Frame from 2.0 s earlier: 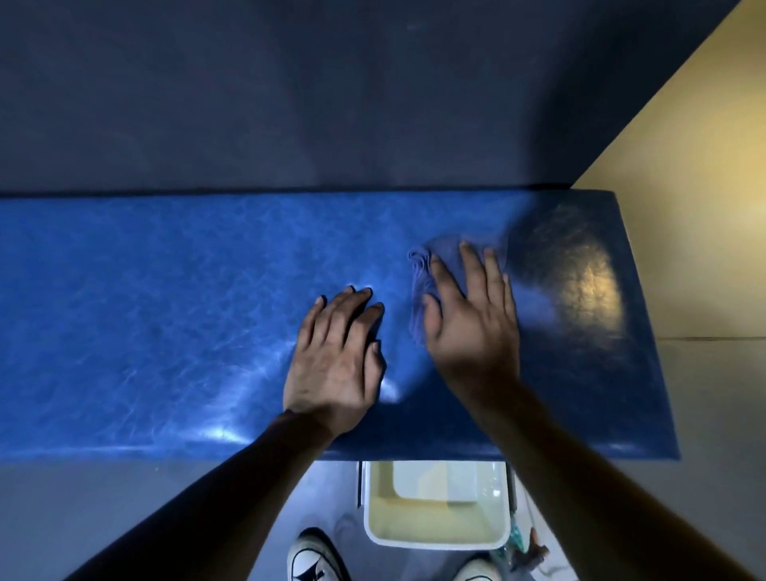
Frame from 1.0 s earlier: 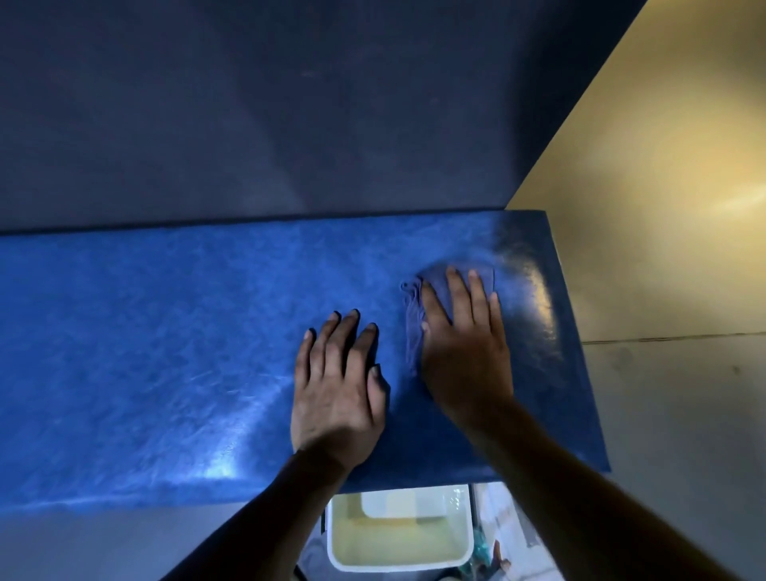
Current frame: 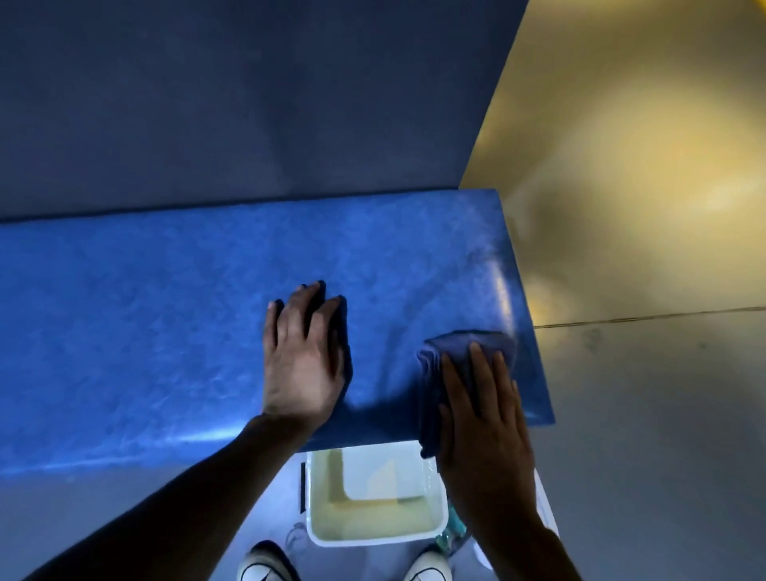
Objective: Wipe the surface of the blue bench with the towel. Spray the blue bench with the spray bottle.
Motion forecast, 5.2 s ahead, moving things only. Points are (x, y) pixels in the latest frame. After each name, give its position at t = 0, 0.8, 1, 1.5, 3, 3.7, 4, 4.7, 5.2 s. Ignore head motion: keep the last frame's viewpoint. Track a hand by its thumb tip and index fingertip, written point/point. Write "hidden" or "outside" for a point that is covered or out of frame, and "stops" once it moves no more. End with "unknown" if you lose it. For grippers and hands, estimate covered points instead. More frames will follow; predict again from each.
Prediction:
blue-purple towel: (464, 374) (456, 232) (458, 215) (493, 270) (532, 529) (514, 487) (506, 491) (505, 508) (505, 508)
teal spray bottle: (452, 532) (452, 532) (452, 532) (452, 532) (452, 532) (452, 532) (452, 532) (454, 527) (475, 537)
left hand: (334, 324)/(331, 299) (388, 323)/(391, 289) (389, 322)/(392, 289) (388, 321)/(390, 289) (514, 500)/(523, 502) (502, 510)/(500, 495) (507, 513)/(506, 508) (462, 546)/(455, 536) (462, 568)/(458, 546)
right hand: (449, 408)/(453, 361) (449, 242)/(447, 217) (451, 206)/(453, 193) (490, 276)/(494, 241) (559, 528)/(559, 506) (526, 490)/(521, 480) (523, 487)/(523, 479) (456, 522)/(468, 540) (489, 559)/(503, 575)

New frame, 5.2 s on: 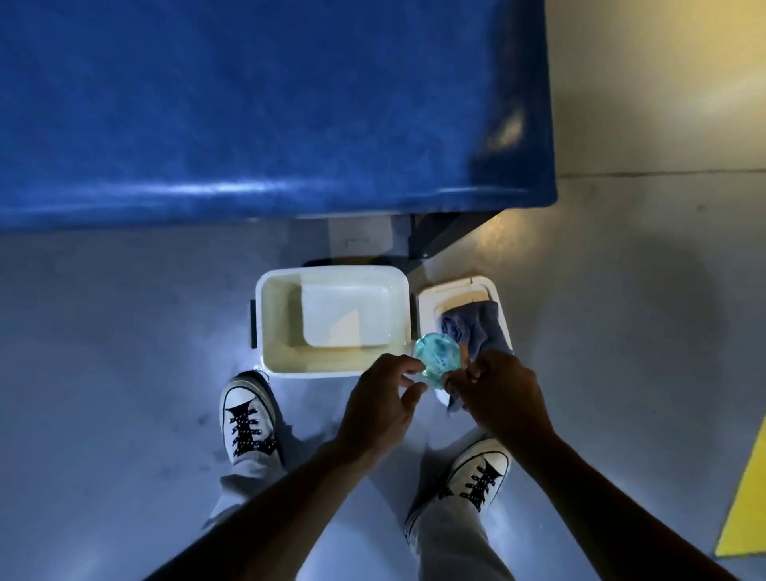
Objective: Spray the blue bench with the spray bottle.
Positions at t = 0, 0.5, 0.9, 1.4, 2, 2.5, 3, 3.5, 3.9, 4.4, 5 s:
teal spray bottle: (439, 361) (232, 409) hidden hidden hidden outside outside outside outside outside outside
left hand: (422, 383)/(420, 365) (272, 495)/(241, 293) unknown

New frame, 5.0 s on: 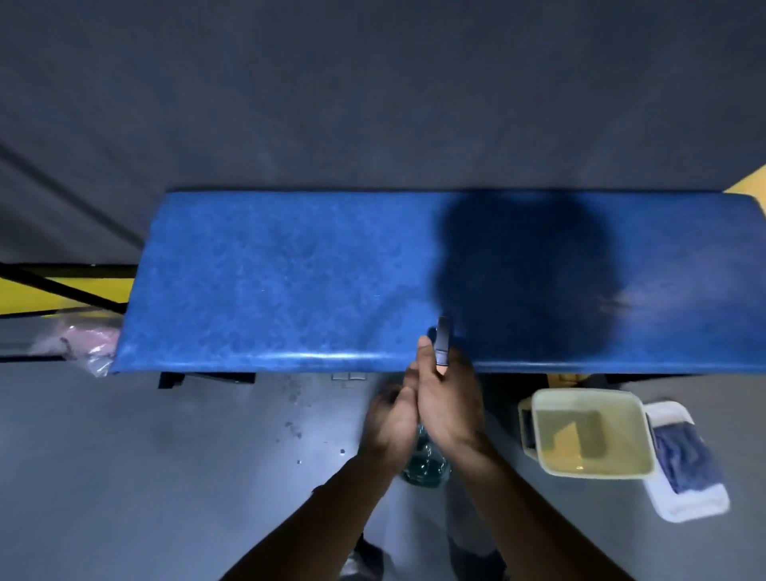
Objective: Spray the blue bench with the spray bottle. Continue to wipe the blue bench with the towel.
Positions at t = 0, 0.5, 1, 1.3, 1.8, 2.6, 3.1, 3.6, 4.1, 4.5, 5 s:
blue-purple towel: (686, 456) (686, 456) (686, 456) (686, 456) (686, 456) (686, 456) (686, 456) (686, 456) (686, 456) (684, 456) outside
teal spray bottle: (430, 434) (503, 442) (588, 439) (653, 442) (716, 440) outside (731, 511) (657, 489) (648, 487) stops
left hand: (415, 361)/(433, 397) (504, 372)/(514, 408) (614, 371)/(621, 404) (685, 376)/(689, 402) (748, 373)/(762, 400) outside (730, 516)/(736, 498) (665, 491)/(661, 489) (660, 489)/(673, 496) (666, 478)/(674, 485) (763, 472)/(754, 458)
right hand: (424, 336)/(428, 339) (519, 344)/(517, 345) (621, 346)/(614, 351) (714, 348)/(686, 350) outside/(748, 365) outside outside (690, 498)/(691, 511) (686, 492)/(684, 485) (701, 463)/(709, 461) outside

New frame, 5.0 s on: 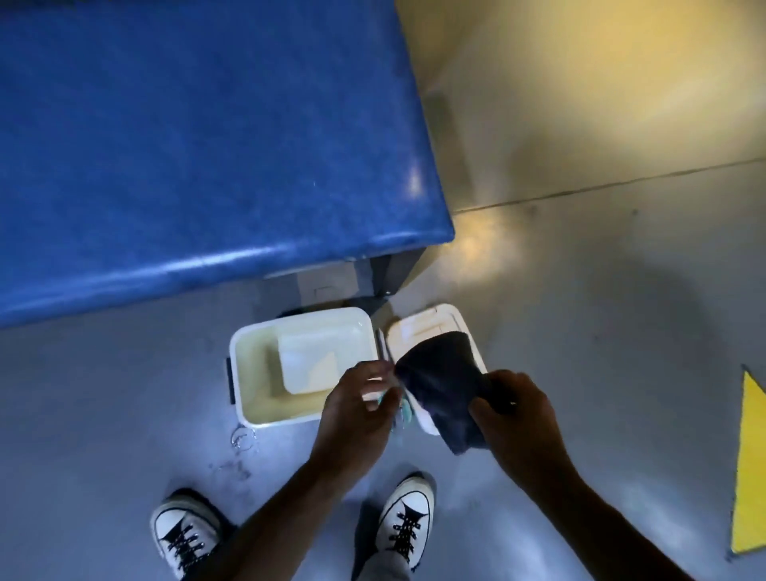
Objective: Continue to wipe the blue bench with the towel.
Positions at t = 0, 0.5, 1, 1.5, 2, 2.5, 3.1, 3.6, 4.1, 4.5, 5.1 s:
blue-purple towel: (445, 386) (390, 279) (357, 180) (367, 187) (370, 80) (380, 22) (372, 140) (346, 178) (320, 3) (290, 56) (261, 194)
left hand: (397, 388)/(393, 370) (357, 242)/(345, 253) (321, 165)/(336, 123) (283, 160)/(290, 124) (286, 166)/(290, 125) (284, 167)/(289, 124) (279, 164)/(291, 127) (178, 192)/(182, 140) (186, 193)/(186, 133) (180, 189)/(186, 134) (144, 188)/(140, 139)
right hand: (476, 408)/(475, 409) (431, 246)/(430, 226) (332, 179)/(350, 148) (327, 191)/(342, 149) (345, 61)/(363, 21) (361, 22)/outside (334, 164)/(360, 122) (292, 214)/(310, 185) (270, 30)/outside (260, 137)/(242, 71) (200, 246)/(203, 193)

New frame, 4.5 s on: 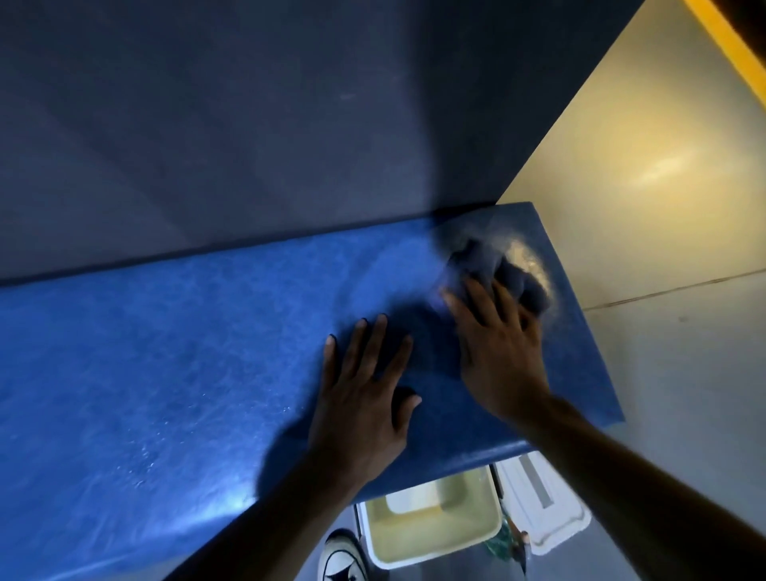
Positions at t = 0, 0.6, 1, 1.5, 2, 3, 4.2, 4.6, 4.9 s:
blue-purple towel: (491, 283) (486, 406) (435, 297) (411, 248) (417, 416) (344, 266) (315, 445) (275, 357) (270, 285)
left hand: (410, 397)/(402, 342) (387, 401)/(368, 350) (386, 399)/(364, 346) (384, 399)/(366, 345) (327, 422)/(333, 361) (286, 429)/(281, 378) (185, 464)/(187, 409) (188, 462)/(191, 408) (193, 461)/(193, 405)
right hand: (464, 344)/(450, 293) (440, 455)/(434, 403) (405, 325)/(392, 288) (383, 274)/(372, 247) (396, 490)/(377, 427) (315, 311)/(300, 264) (272, 522)/(254, 443) (235, 399)/(230, 341) (238, 328)/(223, 276)

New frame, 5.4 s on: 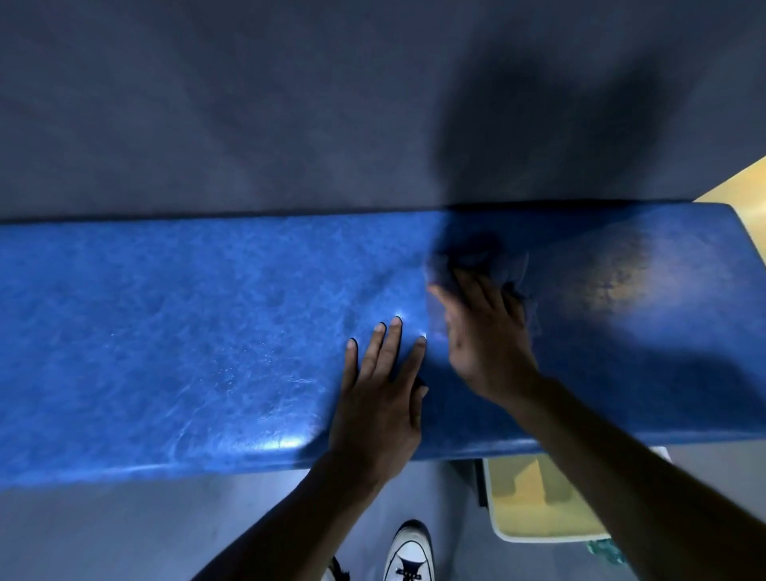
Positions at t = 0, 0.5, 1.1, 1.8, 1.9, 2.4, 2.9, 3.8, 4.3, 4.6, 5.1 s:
blue-purple towel: (481, 287) (457, 409) (421, 275) (392, 325) (380, 365) (354, 402) (336, 274) (267, 420) (258, 398) (254, 284) (234, 254)
left hand: (414, 385)/(418, 339) (341, 372)/(340, 329) (338, 377)/(335, 335) (310, 391)/(317, 339) (295, 398)/(301, 335) (263, 379)/(250, 331) (265, 377)/(252, 330) (181, 395)/(198, 349) (169, 392)/(178, 344) (180, 392)/(180, 345) (177, 393)/(176, 345)
right hand: (454, 332)/(437, 287) (418, 457)/(413, 409) (384, 302)/(374, 268) (348, 375)/(347, 321) (339, 421)/(333, 362) (308, 442)/(314, 393) (299, 307)/(293, 262) (220, 484)/(214, 417) (218, 429)/(225, 377) (220, 301)/(221, 262) (208, 281)/(219, 264)

